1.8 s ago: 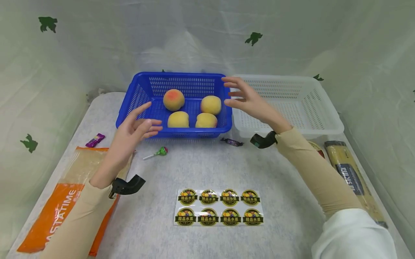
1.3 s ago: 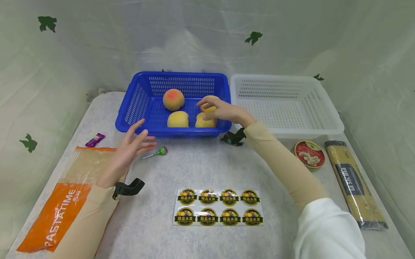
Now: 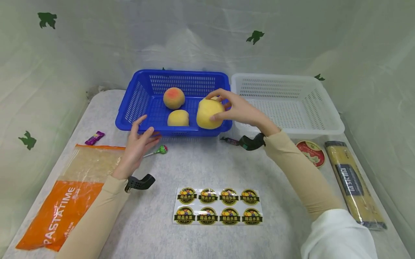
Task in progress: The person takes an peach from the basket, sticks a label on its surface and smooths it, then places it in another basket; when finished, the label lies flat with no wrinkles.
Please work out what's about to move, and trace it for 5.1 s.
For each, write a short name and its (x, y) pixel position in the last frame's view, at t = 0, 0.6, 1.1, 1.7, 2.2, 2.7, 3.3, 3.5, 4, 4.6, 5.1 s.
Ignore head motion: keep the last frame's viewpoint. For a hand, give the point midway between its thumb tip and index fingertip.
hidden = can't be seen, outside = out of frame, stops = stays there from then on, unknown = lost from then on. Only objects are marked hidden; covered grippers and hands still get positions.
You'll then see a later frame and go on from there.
yellow peach: (210, 114) (231, 161) (233, 165) stops
black and gold fruit label: (250, 197) (250, 197) (250, 197) (250, 197) (249, 198) (245, 185) (236, 161) stops
left hand: (143, 122) (144, 122) (143, 121) (206, 177) (224, 208) (224, 209) (224, 165) (227, 164) (226, 162) (226, 162) (227, 159)
right hand: (203, 110) (223, 157) (226, 161) (243, 178) (242, 191) (239, 176) (230, 153) (230, 155) (231, 162) (236, 158) (234, 155)

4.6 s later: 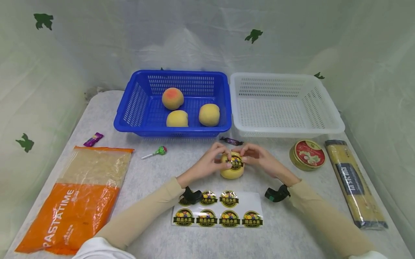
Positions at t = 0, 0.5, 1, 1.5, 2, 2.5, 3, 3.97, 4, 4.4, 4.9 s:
yellow peach: (232, 166) (233, 166) (232, 167) (233, 167) (240, 165) (281, 122) (284, 115) (279, 121) stops
black and gold fruit label: (235, 163) (236, 163) (233, 162) (235, 162) (244, 159) (290, 116) (289, 109) (282, 117) stops
left hand: (225, 163) (227, 159) (224, 156) (228, 162) (229, 147) (241, 129) (241, 127) (241, 127) (240, 128) (219, 135) (182, 127)
right hand: (235, 158) (233, 155) (232, 159) (231, 163) (239, 159) (283, 117) (281, 108) (273, 114) (273, 113) (262, 102) (214, 103)

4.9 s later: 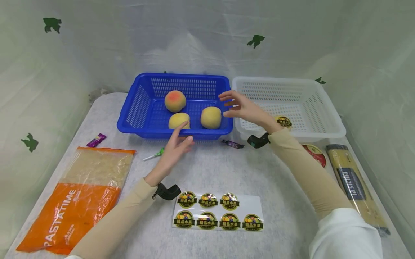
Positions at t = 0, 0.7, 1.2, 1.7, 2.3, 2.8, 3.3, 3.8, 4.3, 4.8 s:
yellow peach with pink blush: (211, 118) (208, 120) (205, 120) (205, 114) (222, 165) stops
black and gold fruit label: (229, 201) (229, 201) (229, 201) (229, 201) (229, 201) (229, 201) (229, 203) (229, 205) (228, 177) (224, 166)
left hand: (183, 129) (181, 127) (180, 127) (180, 127) (181, 127) (193, 143) (211, 215) (210, 217) (213, 212) (215, 164)
right hand: (215, 106) (198, 119) (196, 119) (198, 112) (214, 162) (224, 161) (225, 195) (225, 200) (224, 172) (220, 157)

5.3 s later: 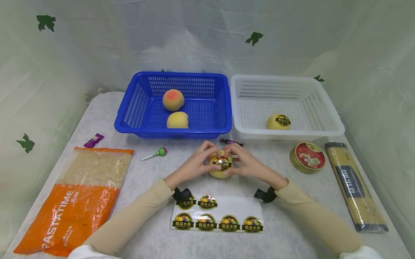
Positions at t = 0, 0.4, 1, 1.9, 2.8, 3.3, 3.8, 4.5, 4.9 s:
yellow peach with pink blush: (220, 165) (221, 165) (222, 166) (223, 167) (222, 167) (236, 154) (263, 115) (256, 122) (257, 124)
black and gold fruit label: (222, 163) (223, 164) (224, 164) (225, 165) (226, 165) (239, 153) (267, 110) (261, 123) (265, 124)
left hand: (215, 163) (213, 162) (214, 160) (222, 164) (219, 161) (238, 152) (264, 111) (254, 111) (215, 121)
right hand: (219, 164) (221, 162) (221, 155) (223, 161) (239, 144) (274, 133) stops

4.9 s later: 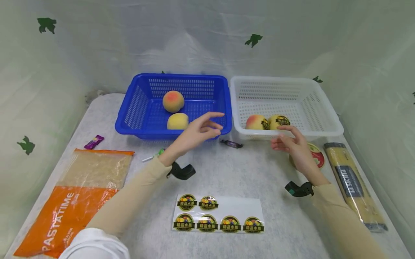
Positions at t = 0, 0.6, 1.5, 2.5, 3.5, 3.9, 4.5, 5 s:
yellow peach: (178, 122) (178, 122) (177, 122) (211, 128) (219, 162) stops
left hand: (216, 122) (179, 130) (180, 129) (182, 129) (184, 135) (195, 194) (192, 225) (192, 225)
right hand: (273, 131) (228, 108) (172, 120) (209, 124) (218, 155) (215, 170) (206, 207) (205, 203)

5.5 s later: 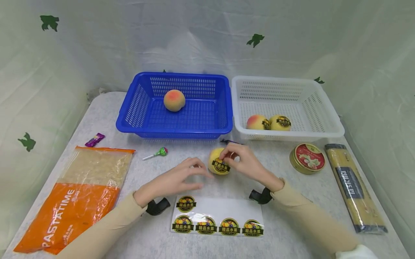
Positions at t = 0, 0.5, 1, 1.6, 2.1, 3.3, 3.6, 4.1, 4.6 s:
yellow peach: (220, 161) (220, 162) (220, 162) (220, 162) (220, 162) (220, 163) (221, 162) (222, 161) (251, 112)
black and gold fruit label: (221, 165) (221, 161) (221, 160) (221, 161) (222, 161) (222, 161) (223, 161) (224, 162) (253, 109)
left hand: (202, 183) (213, 162) (213, 162) (210, 159) (212, 156) (211, 156) (212, 157) (225, 164) (254, 114)
right hand: (216, 160) (217, 156) (218, 160) (218, 156) (219, 152) (219, 156) (219, 154) (257, 139) (276, 133)

